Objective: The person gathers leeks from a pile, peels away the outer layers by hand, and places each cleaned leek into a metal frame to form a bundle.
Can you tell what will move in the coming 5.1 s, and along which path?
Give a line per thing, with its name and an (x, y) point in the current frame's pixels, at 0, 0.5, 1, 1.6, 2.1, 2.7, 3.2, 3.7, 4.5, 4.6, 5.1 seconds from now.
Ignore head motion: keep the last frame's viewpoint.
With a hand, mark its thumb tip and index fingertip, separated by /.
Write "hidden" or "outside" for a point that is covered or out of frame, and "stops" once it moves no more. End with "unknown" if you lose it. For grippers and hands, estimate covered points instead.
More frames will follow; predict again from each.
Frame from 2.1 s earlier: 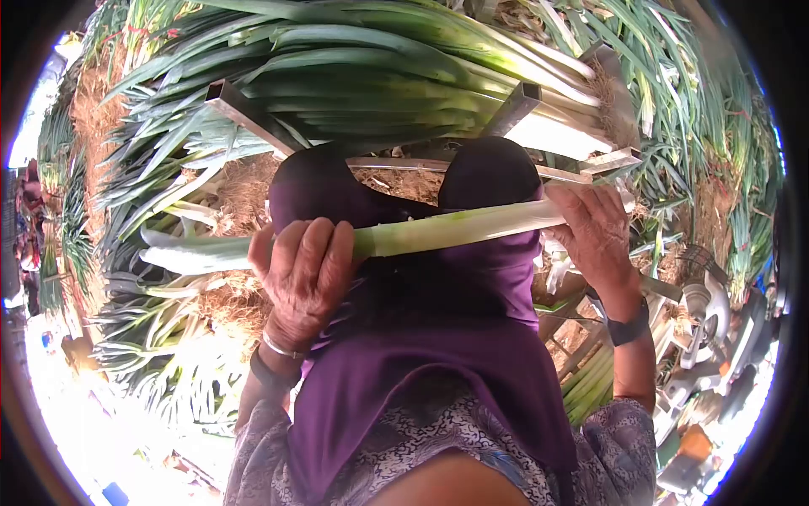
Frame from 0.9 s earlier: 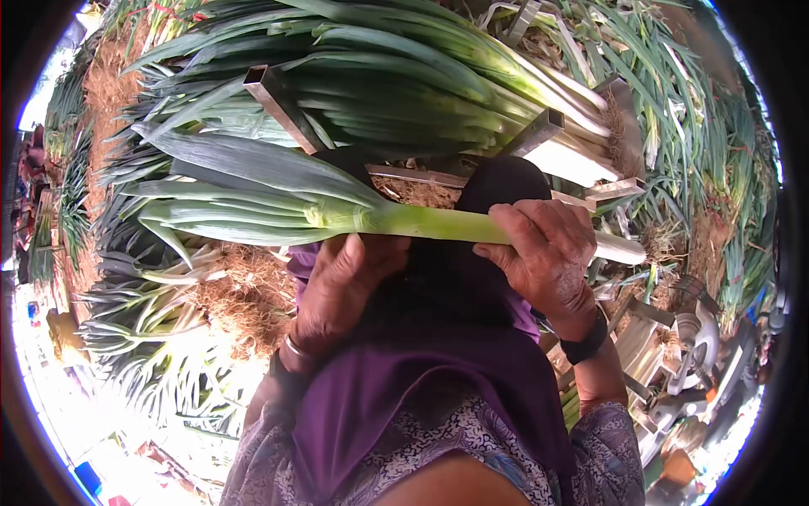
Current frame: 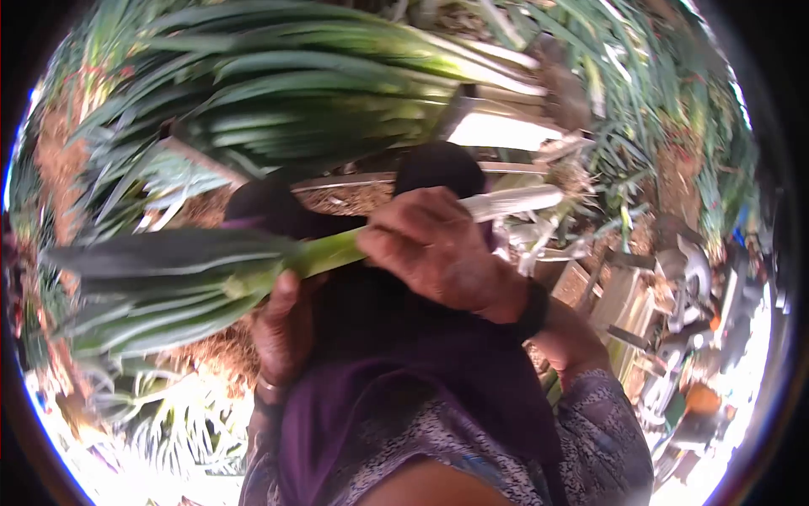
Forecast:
thick leek with broad green leaves: (310, 257) (333, 261) (296, 261) (328, 281) (316, 284) (305, 278) (317, 280) (310, 268) (250, 233) (260, 222) (244, 219)
pale strip of leek skin: hidden (444, 193) (609, 220) hidden hidden hidden hidden hidden hidden hidden hidden
left hand: (285, 278)/(275, 242) (294, 287)/(281, 244) (248, 293)/(246, 249) (293, 351)/(263, 277) (283, 356)/(256, 293) (275, 343)/(251, 279) (285, 348)/(247, 307) (277, 332)/(236, 269) (177, 282)/(179, 201) (182, 264)/(185, 188) (188, 268)/(173, 198)
right hand: (381, 260)/(367, 242) (459, 215)/(458, 209) (672, 208)/(669, 207) (359, 326)/(343, 216) (598, 181)/(588, 167) (446, 226)/(452, 196) (609, 228)/(553, 229) (520, 232)/(535, 219) (505, 183)/(523, 140) (546, 156)/(564, 131) (671, 160)/(630, 116)

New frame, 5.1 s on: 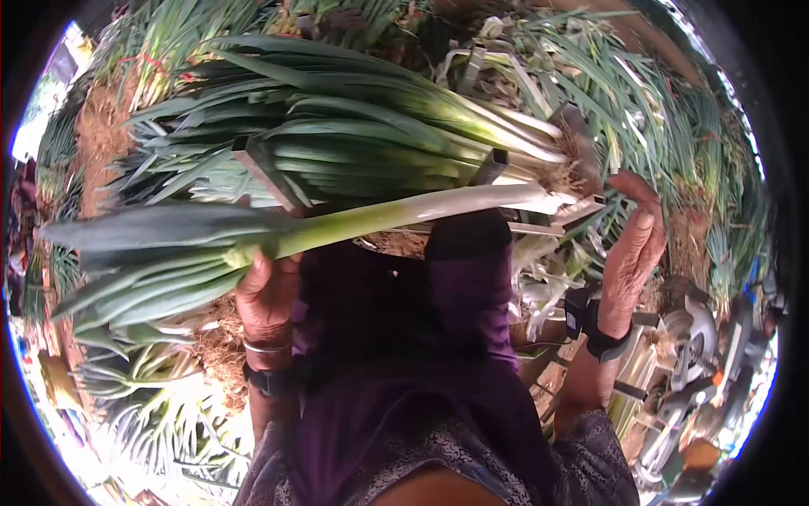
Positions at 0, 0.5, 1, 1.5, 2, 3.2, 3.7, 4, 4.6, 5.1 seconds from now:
thick leek with broad green leaves: (310, 233) (326, 221) (327, 224) (295, 156) (409, 77) (452, 34) (464, 69) (474, 77) (460, 90) (451, 86)
left hand: (257, 259)/(245, 201) (261, 235)/(267, 190) (282, 251)/(288, 205) (161, 178)/(206, 136) (240, 97)/(265, 48) (407, 46)/(437, 12) (419, 71)/(445, 47) (430, 74)/(451, 54) (423, 87)/(438, 79) (425, 91)/(430, 76)
right hand: (645, 209)/(620, 179) (498, 234)/(519, 190) (513, 221)/(525, 196) (549, 180)/(568, 146) (603, 182)/(614, 154) (544, 82)/(548, 95) (521, 106)/(527, 104) (513, 109)/(520, 94) (533, 130)/(529, 108) (512, 119)/(514, 100)

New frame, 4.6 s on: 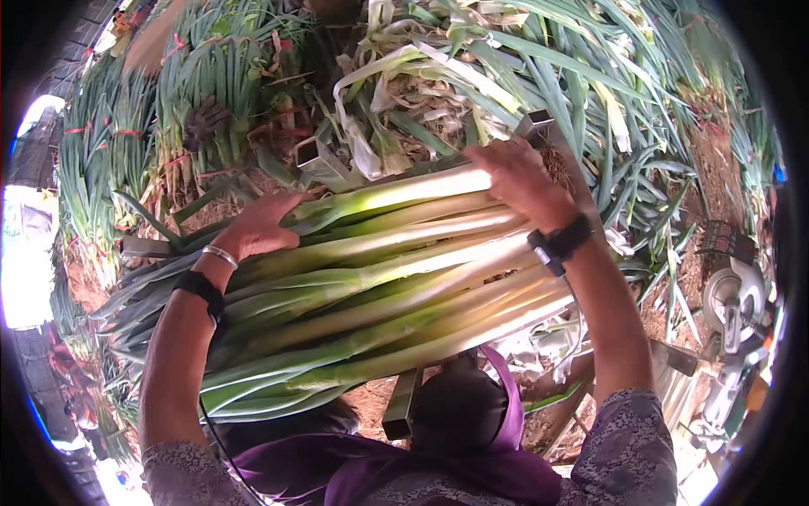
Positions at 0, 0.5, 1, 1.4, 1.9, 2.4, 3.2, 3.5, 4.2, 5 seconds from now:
thick leek with broad green leaves: (341, 205) (324, 212) (326, 209) (327, 212) (321, 215) (309, 220) (316, 220) (335, 207) (333, 207) (228, 329)
left hand: (288, 243)/(306, 198) (294, 246)/(294, 200) (223, 214)/(220, 224) (206, 243)/(188, 256) (203, 252)/(179, 272) (150, 274)/(147, 282) (220, 283)/(198, 247) (252, 246)/(246, 218) (255, 249)/(247, 221) (297, 497)/(273, 489)
right hand: (486, 188)/(467, 157) (440, 209)/(431, 176) (433, 202)/(432, 175) (432, 200)/(431, 173) (433, 200)/(432, 172) (431, 203)/(434, 176) (431, 201)/(439, 177) (434, 196)/(428, 166) (436, 189)/(434, 123) outside/(375, 485)

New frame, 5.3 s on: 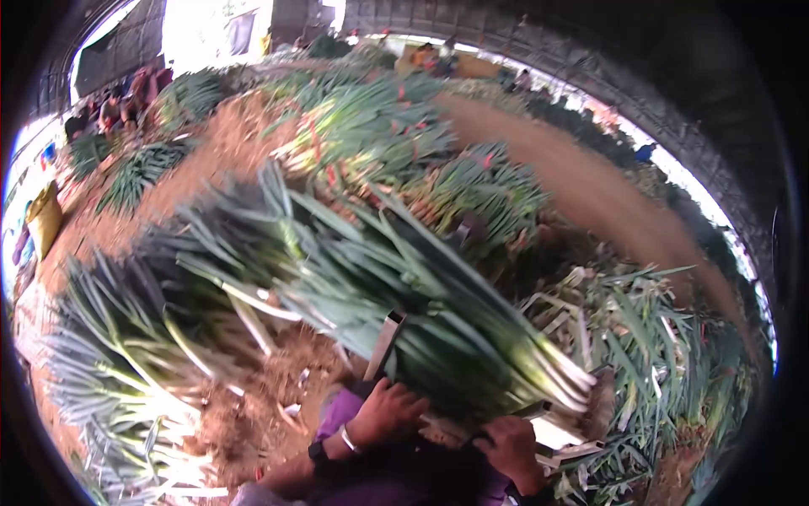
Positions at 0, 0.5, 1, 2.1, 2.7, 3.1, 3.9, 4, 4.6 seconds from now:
slender leek with long white stalk: (174, 333) (174, 333) (174, 333) (174, 333) (174, 333) (174, 333) (160, 306) (154, 301) (262, 417)
left hand: (420, 423)/(426, 403) (431, 424)/(426, 411) (431, 426)/(430, 411) (434, 421)/(431, 414) (342, 386)/(343, 375) (240, 395)/(248, 381) (207, 337)/(206, 327) (201, 342)/(193, 317) (396, 456)/(398, 433)
right hand: (474, 443)/(486, 430) (474, 443)/(482, 432) (458, 465)/(469, 452) (449, 426)/(447, 414) (443, 414)/(442, 405) (444, 420)/(446, 410) (445, 420)/(448, 409) (444, 411)/(447, 400) (414, 454)/(402, 431)

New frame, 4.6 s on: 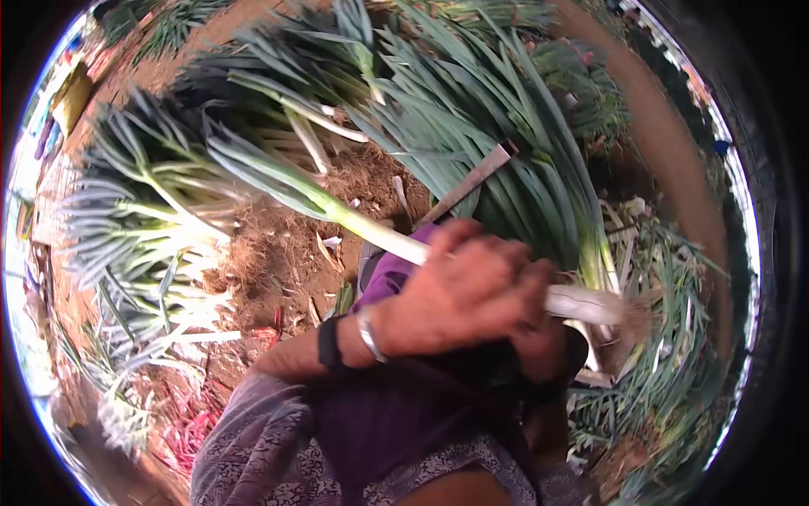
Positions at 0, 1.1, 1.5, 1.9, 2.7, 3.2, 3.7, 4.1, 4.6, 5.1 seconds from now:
slender leek with long white stalk: (354, 223) (609, 156) (590, 220) (590, 225) (587, 239) (586, 243) (585, 244) (584, 248) (584, 228) (603, 226)
left hand: (512, 312)/(538, 277) (624, 161)/(643, 159) (597, 219)/(608, 216) (600, 227)/(611, 224) (592, 243)/(601, 235) (591, 246)/(601, 241) (589, 247)/(596, 239) (592, 251)/(594, 244) (590, 247)/(589, 245) (606, 261)/(613, 258)
right hand: (545, 312)/(526, 279) (519, 348)/(523, 326) (558, 331)/(558, 324) (570, 325)/(566, 312) (580, 297)/(580, 285) (577, 295)/(575, 282) (570, 293)/(566, 283) (569, 291)/(566, 285) (560, 299)/(568, 279) (538, 320)/(547, 306)

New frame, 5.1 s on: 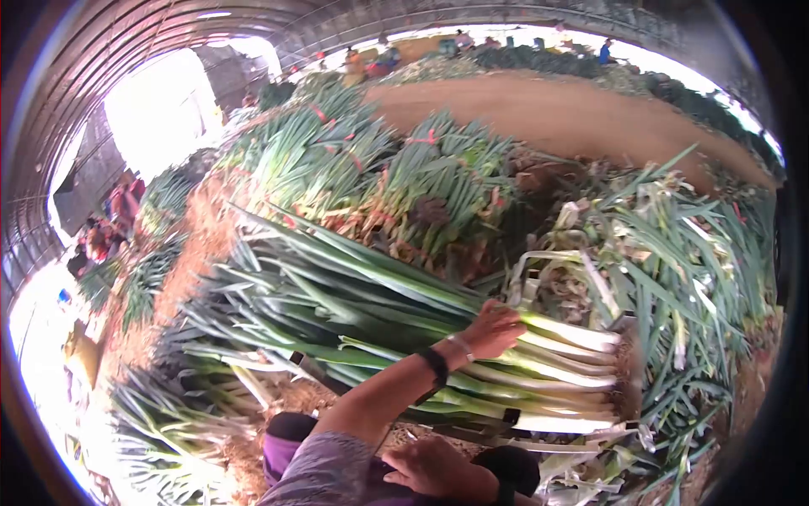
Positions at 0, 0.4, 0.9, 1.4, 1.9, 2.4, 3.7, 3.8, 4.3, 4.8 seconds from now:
left hand: (510, 345)/(515, 336) (427, 463)/(442, 444) (426, 476)/(441, 461) (434, 469)/(452, 460) (435, 469)/(452, 465) (442, 469)/(447, 465) (444, 467)/(445, 465) (444, 469)/(444, 466) stops
right hand: (386, 477)/(396, 460) (390, 464)/(384, 448) unknown

